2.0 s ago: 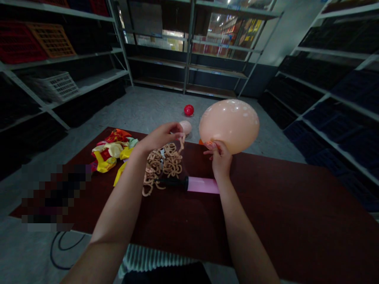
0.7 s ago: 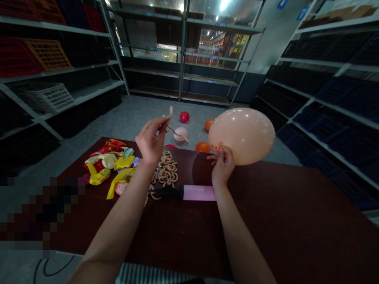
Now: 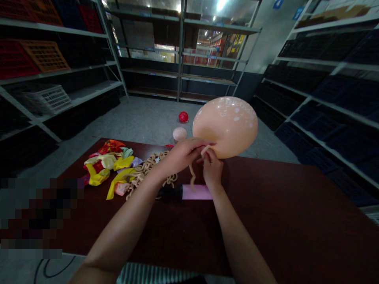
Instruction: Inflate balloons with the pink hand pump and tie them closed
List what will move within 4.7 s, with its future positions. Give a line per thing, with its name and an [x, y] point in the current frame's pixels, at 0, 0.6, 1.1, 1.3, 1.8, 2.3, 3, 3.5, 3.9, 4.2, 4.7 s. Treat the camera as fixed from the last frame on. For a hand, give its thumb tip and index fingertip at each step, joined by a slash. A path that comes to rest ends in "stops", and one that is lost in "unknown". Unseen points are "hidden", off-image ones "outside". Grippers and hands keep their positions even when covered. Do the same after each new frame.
inflated peach balloon: [226, 126] [198, 126] [183, 112] [188, 126] [190, 104] [196, 97] [194, 88] [169, 127] [175, 132] [187, 128] [184, 133]
short beige string: [192, 170] [186, 158] [197, 129] [192, 125] [194, 132] [197, 131] [191, 136] [199, 145] [206, 152] [208, 150] [199, 143]
left hand: [206, 150]/[213, 148] [204, 156]/[207, 145] [190, 132]/[193, 133] [188, 130]/[189, 131] [191, 131]/[192, 132] [190, 125]/[195, 127] [188, 122]/[192, 123] [210, 150]/[216, 149] [198, 133]/[200, 137] [199, 142]/[202, 131] [191, 130]/[191, 131]
right hand: [204, 152]/[199, 151] [201, 147]/[198, 144] [189, 131]/[183, 133] [184, 132]/[183, 121] [198, 127]/[190, 127] [213, 125]/[205, 135] [191, 135]/[187, 137] [209, 132]/[212, 139] [206, 134]/[207, 143] [205, 133]/[205, 146] [198, 140]/[197, 134]

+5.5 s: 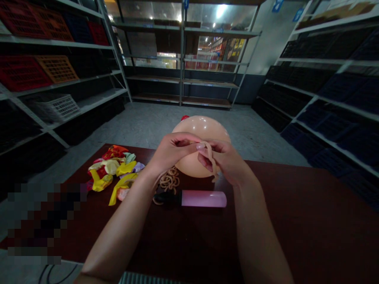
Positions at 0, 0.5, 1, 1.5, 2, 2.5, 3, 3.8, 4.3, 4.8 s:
inflated peach balloon: [201, 138] [200, 139] [191, 136] [192, 129] [198, 124] [200, 121] [189, 117] [205, 116] [200, 124] [200, 117]
short beige string: [211, 156] [193, 148] [202, 144] [205, 140] [200, 143] [198, 145] [198, 147] [189, 142] [194, 140] [182, 140]
left hand: [205, 146]/[204, 145] [194, 132]/[188, 132] [199, 142]/[205, 134] [199, 141]/[200, 139] [197, 140]/[197, 145] [194, 146]/[197, 143] [196, 140]/[193, 140] [176, 119]/[174, 134] [193, 134]/[195, 138] [165, 116]/[172, 135]
right hand: [196, 148]/[200, 158] [188, 149]/[191, 153] [199, 143]/[199, 148] [202, 142]/[200, 142] [202, 144]/[197, 141] [202, 143]/[197, 139] [196, 142]/[195, 141] [193, 144]/[193, 149] [197, 141]/[197, 144] [190, 146]/[188, 152]

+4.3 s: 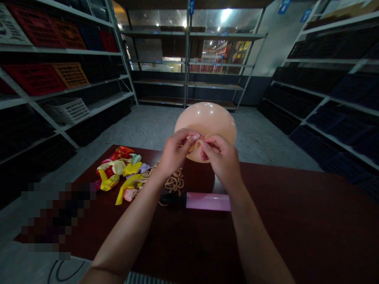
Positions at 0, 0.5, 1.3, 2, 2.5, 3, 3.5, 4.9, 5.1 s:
inflated peach balloon: [205, 126] [210, 120] [209, 122] [209, 112] [202, 121] [202, 111] [195, 148] stops
short beige string: [200, 142] [188, 142] [194, 145] [180, 145] [187, 147] [214, 131] hidden hidden hidden
pink hand pump: [194, 201] [194, 201] [194, 201] [194, 201] [194, 201] [194, 201] [194, 201] [194, 216] [195, 215]
yellow balloon: [127, 184] [127, 184] [127, 184] [127, 184] [127, 184] [127, 184] [127, 184] [123, 203] [120, 205]
left hand: [199, 136]/[201, 140] [171, 118]/[178, 137] [188, 126]/[192, 136] [170, 122]/[174, 133] [176, 125]/[178, 134] [211, 124]/[214, 125] [180, 150]/[179, 140] [130, 211]/[126, 198] [120, 213]/[125, 198]
right hand: [203, 143]/[202, 146] [195, 148]/[193, 153] [199, 144]/[194, 150] [189, 152]/[184, 158] [194, 151]/[191, 160] [220, 140]/[215, 132] [214, 152]/[208, 150] [191, 206]/[187, 213] [193, 203]/[187, 207]

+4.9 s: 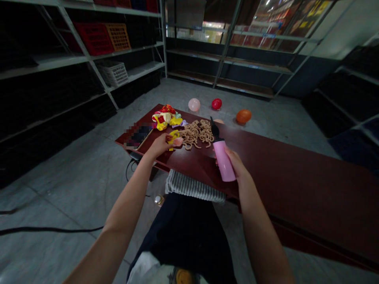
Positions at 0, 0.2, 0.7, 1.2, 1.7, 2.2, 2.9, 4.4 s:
yellow balloon: [173, 137] [171, 138] [167, 130] [203, 119] [207, 116] [209, 118] stops
left hand: [175, 145]/[172, 138] [169, 144]/[172, 137] [167, 132]/[169, 131] [201, 116]/[205, 114] [208, 115]/[210, 112] [213, 115]/[215, 117] [219, 118]/[221, 125] [219, 118]/[221, 123]

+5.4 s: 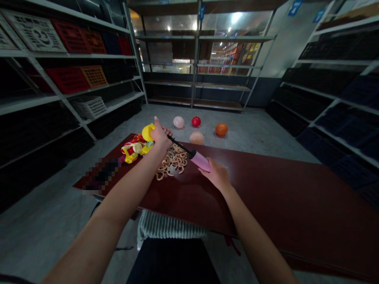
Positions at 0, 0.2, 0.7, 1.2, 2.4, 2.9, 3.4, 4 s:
pink hand pump: [198, 159] [200, 158] [207, 155] [201, 160] [201, 157] [196, 161] [202, 158] [197, 163]
yellow balloon: [148, 133] [135, 115] [169, 117] [151, 123] [165, 121] [127, 118] [155, 112] [158, 130]
left hand: [156, 115]/[161, 129] [148, 109]/[156, 124] [183, 120]/[189, 131] [167, 124]/[174, 133] [182, 125]/[186, 136] [145, 114]/[151, 126] [170, 117]/[173, 128] [173, 131]/[177, 144]

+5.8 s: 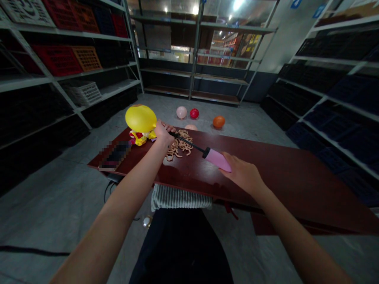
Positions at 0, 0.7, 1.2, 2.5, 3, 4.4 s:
pink hand pump: [215, 158] [202, 147] [202, 146] [195, 145] [207, 154] [197, 147]
yellow balloon: [141, 119] [148, 116] [142, 119] [147, 120] [141, 117] [149, 117]
left hand: [163, 118]/[163, 126] [169, 114]/[173, 128] [166, 117]/[165, 125] [169, 115]/[170, 127] [162, 115]/[162, 124] [167, 116]/[170, 127]
right hand: [221, 168]/[221, 154] [207, 158]/[209, 145] [207, 155]/[209, 142] [199, 156]/[203, 143] [211, 164]/[213, 150] [200, 159]/[204, 145]

